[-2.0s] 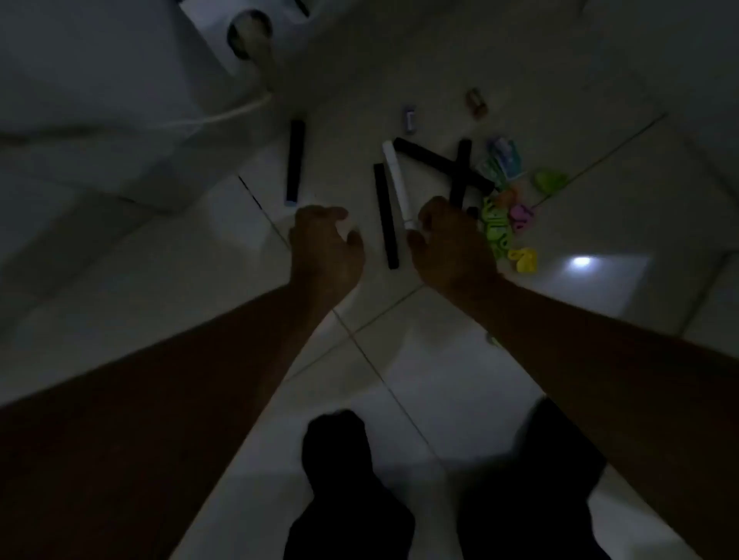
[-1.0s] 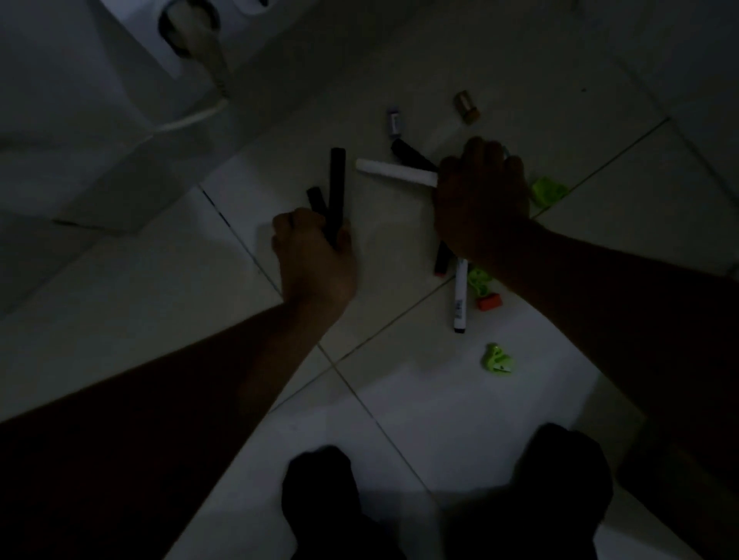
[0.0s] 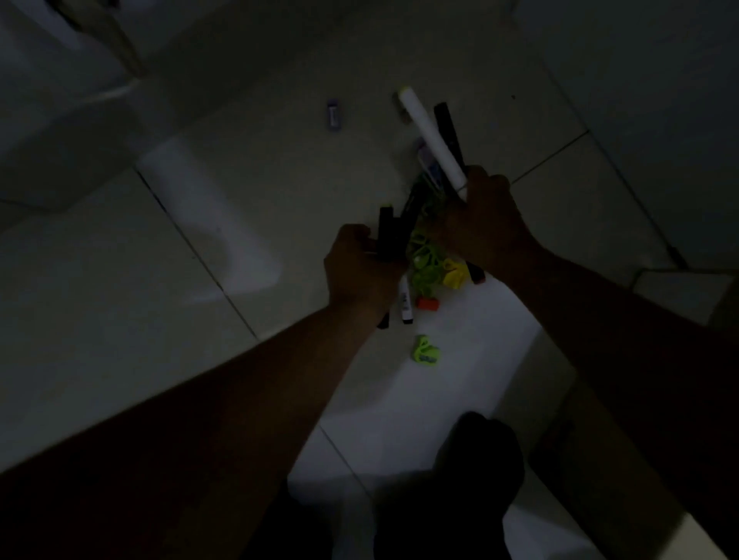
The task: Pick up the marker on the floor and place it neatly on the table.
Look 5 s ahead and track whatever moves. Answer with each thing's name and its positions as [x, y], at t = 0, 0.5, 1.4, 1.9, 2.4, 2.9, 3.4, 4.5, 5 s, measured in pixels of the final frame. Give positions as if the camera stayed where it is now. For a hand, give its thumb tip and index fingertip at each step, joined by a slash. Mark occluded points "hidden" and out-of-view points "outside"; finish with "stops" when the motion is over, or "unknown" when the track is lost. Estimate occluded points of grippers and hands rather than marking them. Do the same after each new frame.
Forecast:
white marker with yellow tip: [436, 143] [466, 191] hidden hidden hidden hidden hidden hidden hidden
pair of black markers: [393, 237] [412, 238] [383, 319] hidden hidden hidden hidden hidden hidden
pair of black markers: [456, 162] [470, 231] [620, 111] hidden hidden hidden hidden hidden hidden
white marker with black cap: [406, 299] [404, 311] [392, 368] hidden hidden hidden hidden hidden hidden
left hand: [400, 258]/[370, 235] [401, 267]/[376, 248] [462, 328]/[459, 306] unknown
right hand: [454, 196]/[452, 183] [454, 234]/[460, 227] [560, 98]/[517, 71] unknown

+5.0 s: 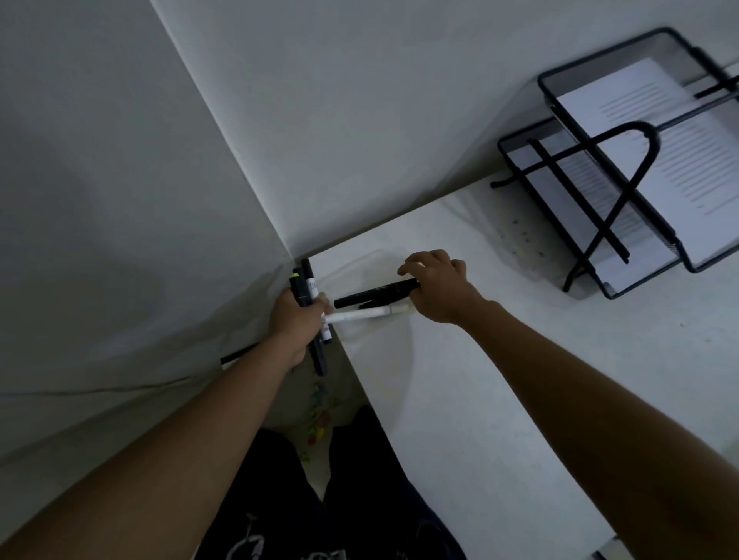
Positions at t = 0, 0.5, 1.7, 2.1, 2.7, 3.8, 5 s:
white marker with yellow tip: [366, 314] [366, 314] [361, 332] [362, 333] [393, 316] hidden hidden
pair of black markers: [308, 320] [330, 318] [320, 327] [322, 323] [375, 289] [380, 284] [367, 291]
pair of black markers: [381, 294] [378, 292] [367, 313] [364, 314] [401, 303] [390, 314] [383, 316]
white marker with black cap: [316, 300] [342, 301] [332, 308] [334, 301] [387, 307] hidden [382, 307]
left hand: [323, 295]/[321, 297] [349, 297]/[344, 293] [338, 305]/[334, 302] [341, 305]/[336, 298] [395, 292]/[386, 286] [370, 322]/[375, 296] [374, 327]/[364, 327]
right hand: [411, 289]/[399, 272] [409, 286]/[387, 274] [366, 321]/[375, 301] [366, 324]/[370, 295] [385, 267]/[383, 261] [398, 316]/[401, 304] [393, 298]/[382, 274]

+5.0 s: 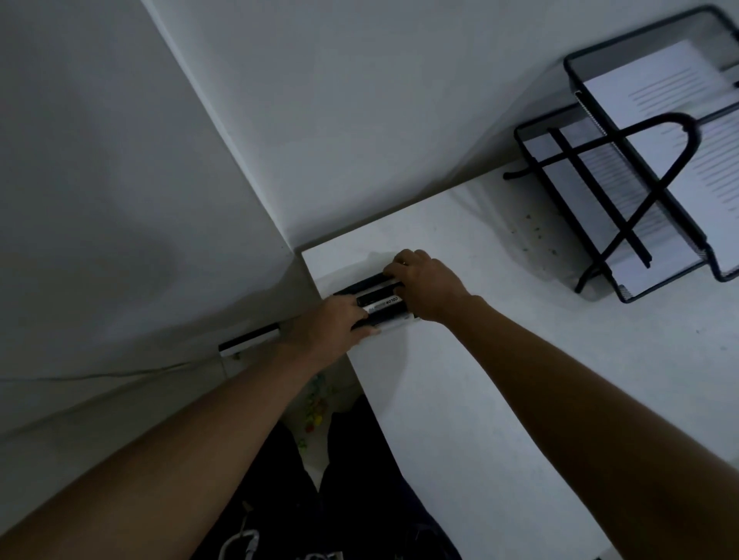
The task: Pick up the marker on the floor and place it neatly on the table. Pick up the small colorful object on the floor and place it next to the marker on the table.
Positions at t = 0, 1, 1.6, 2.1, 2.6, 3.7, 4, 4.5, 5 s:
white marker with yellow tip: hidden [378, 304] [381, 305] [378, 307] [367, 313] hidden hidden hidden hidden
white marker with black cap: [385, 303] [385, 325] [385, 325] [385, 325] [385, 325] hidden hidden hidden hidden
left hand: [375, 327]/[364, 325] [354, 302]/[354, 286] [350, 319]/[351, 289] [360, 312]/[348, 297] [325, 328]/[329, 318] [214, 467]/[222, 448] [255, 451]/[259, 439] [293, 448]/[294, 436] [299, 448]/[303, 436]
right hand: [396, 295]/[385, 269] [399, 279]/[388, 266] [400, 284]/[393, 272] [394, 294]/[392, 278] [398, 292]/[396, 290] [267, 471]/[276, 460] [287, 449]/[292, 443] [305, 439]/[310, 430] [310, 428]/[317, 424]

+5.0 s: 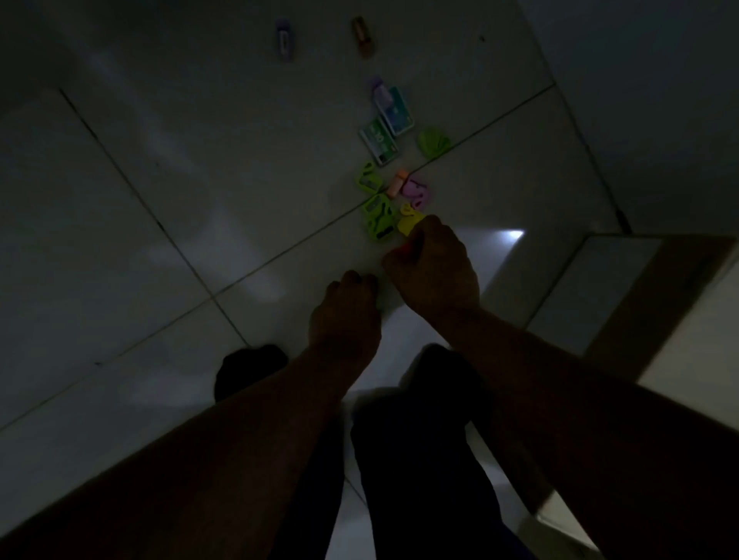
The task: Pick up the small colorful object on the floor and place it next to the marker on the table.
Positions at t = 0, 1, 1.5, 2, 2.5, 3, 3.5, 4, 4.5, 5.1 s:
bunch of green clips: [378, 215] [384, 205] [383, 184] [375, 173] [387, 177] [324, 190] hidden hidden hidden hidden
pink clip: [416, 192] hidden hidden hidden hidden [382, 161] hidden hidden hidden hidden
yellow clip: [410, 218] [434, 187] [446, 172] [434, 172] [417, 171] [395, 171] hidden hidden hidden hidden
green clip: [433, 142] [433, 142] [431, 142] [413, 148] [405, 167] [359, 166] hidden hidden hidden hidden
left hand: [372, 307]/[370, 278] [400, 223]/[376, 188] [393, 217]/[388, 187] [384, 188]/[358, 145] [410, 180]/[363, 161] [357, 211]/[348, 191] unknown
right hand: [393, 252]/[409, 242] [398, 223]/[404, 183] [428, 177]/[445, 155] [425, 163]/[419, 114] [415, 180]/[408, 157] [360, 177]/[359, 162] unknown

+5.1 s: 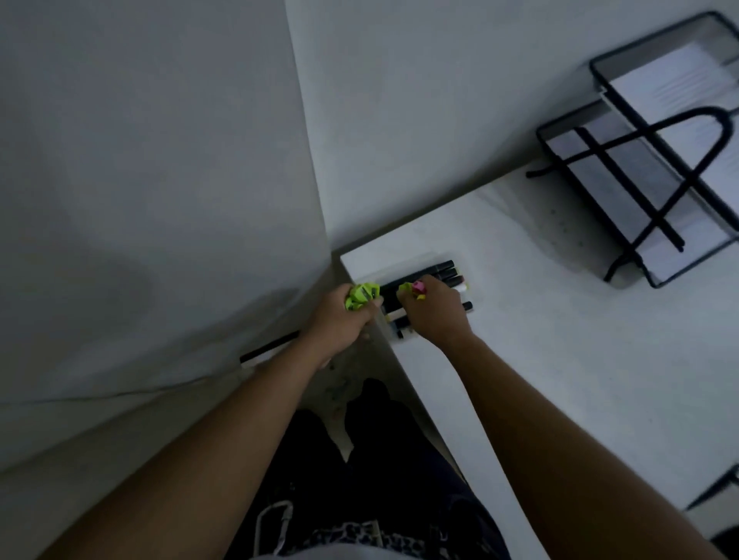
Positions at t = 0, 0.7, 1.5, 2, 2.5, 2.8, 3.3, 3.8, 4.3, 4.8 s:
bunch of green clips: [361, 296] [356, 292] [362, 290] [362, 291] [360, 289] [361, 293] [359, 298] [392, 301] [404, 304] [397, 307]
pink clip: [419, 286] [404, 283] [416, 282] [409, 272] [401, 281] stops
yellow clip: [420, 297] [417, 303] [412, 311] [426, 280] [429, 280] [422, 293] [400, 318] stops
green clip: [405, 290] [389, 290] stops
left hand: [379, 296]/[375, 297] [372, 292]/[367, 291] [379, 289]/[373, 286] [378, 291]/[373, 288] [377, 288]/[372, 286] [380, 292]/[373, 291] [378, 298]/[372, 295] [421, 313]/[405, 287] [401, 299]/[396, 291] [391, 305]/[385, 293]
right hand: [401, 288]/[412, 298] [400, 284]/[402, 289] [410, 286]/[407, 292] [407, 270]/[411, 274] [420, 277]/[418, 267] [418, 292]/[425, 273] [406, 307]/[407, 300] [404, 286]/[400, 279] [421, 293]/[427, 290] [413, 293]/[417, 284]

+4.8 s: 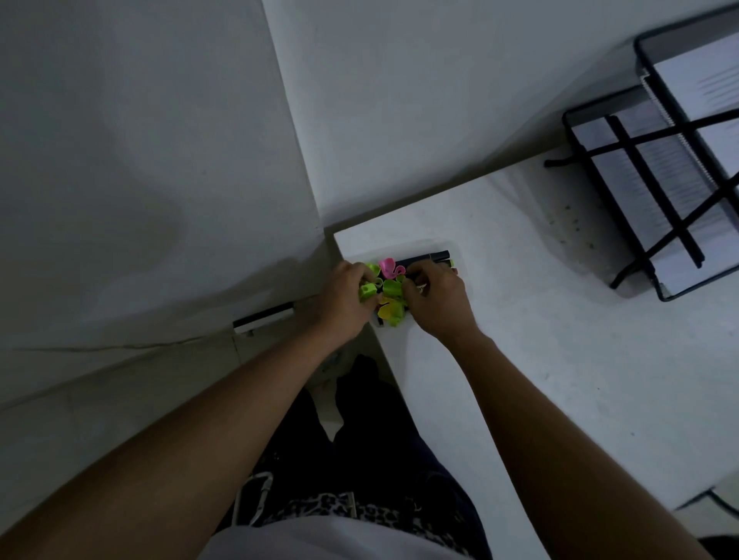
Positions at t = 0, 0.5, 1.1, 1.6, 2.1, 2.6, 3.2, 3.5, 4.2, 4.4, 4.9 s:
left hand: [379, 293]/[374, 279] [380, 290]/[376, 283] [379, 281]/[374, 278] [385, 288]/[381, 286] [384, 284]/[378, 283] [358, 281]/[356, 271] [313, 320]/[310, 314] [257, 370]/[259, 361] [276, 400]/[274, 394] [288, 395]/[287, 391] [303, 389]/[301, 386]
right hand: [404, 282]/[410, 273] [406, 295]/[415, 287] [408, 296]/[410, 295] [424, 303]/[425, 302] [416, 283]/[415, 281] [397, 266]/[401, 270] [378, 303]/[382, 295] [320, 360]/[324, 353] [324, 404]/[325, 400] [320, 402]/[325, 397] [318, 395]/[329, 381]

